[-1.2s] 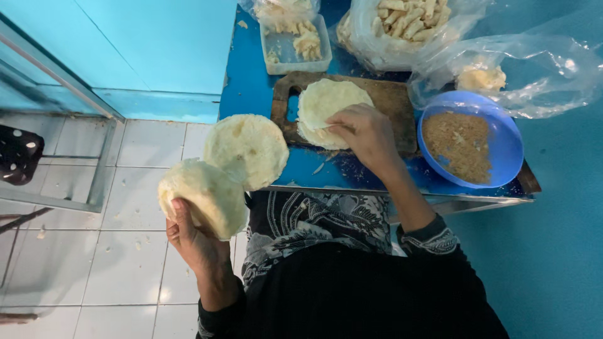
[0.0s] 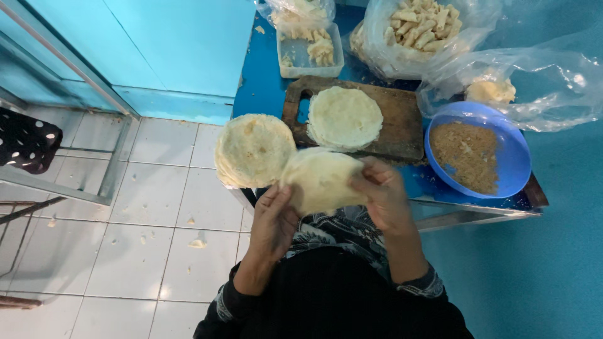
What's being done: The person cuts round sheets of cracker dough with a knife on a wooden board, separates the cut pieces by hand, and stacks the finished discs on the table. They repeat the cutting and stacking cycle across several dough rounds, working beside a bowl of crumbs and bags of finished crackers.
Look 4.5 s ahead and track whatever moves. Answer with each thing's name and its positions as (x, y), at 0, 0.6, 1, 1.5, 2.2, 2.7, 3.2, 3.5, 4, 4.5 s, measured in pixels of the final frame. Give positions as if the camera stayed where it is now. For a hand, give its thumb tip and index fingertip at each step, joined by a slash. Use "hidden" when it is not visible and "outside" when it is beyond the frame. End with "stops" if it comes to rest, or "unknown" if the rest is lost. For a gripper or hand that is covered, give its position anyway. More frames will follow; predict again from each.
thin round pale dough sheets: (322, 181) (320, 219) (324, 205) (330, 211) (326, 215) (340, 222) (324, 216) (333, 218) (331, 240) (329, 220)
left hand: (287, 184)/(298, 169) (303, 198)/(325, 183) (280, 202)/(317, 171) (340, 220)/(320, 198) (327, 215)/(321, 203) (327, 219)/(333, 217) (299, 207)/(312, 200) (317, 217)/(327, 211) (335, 238)/(339, 234) (322, 209)/(329, 214)
right hand: (351, 180)/(352, 166) (325, 219)/(322, 209) (318, 222)/(323, 213) (340, 210)/(337, 206) (340, 217)/(337, 213) (374, 200)/(368, 196) (350, 210)/(343, 202) (356, 216)/(352, 209) (340, 211)/(336, 210) (346, 201)/(340, 196)

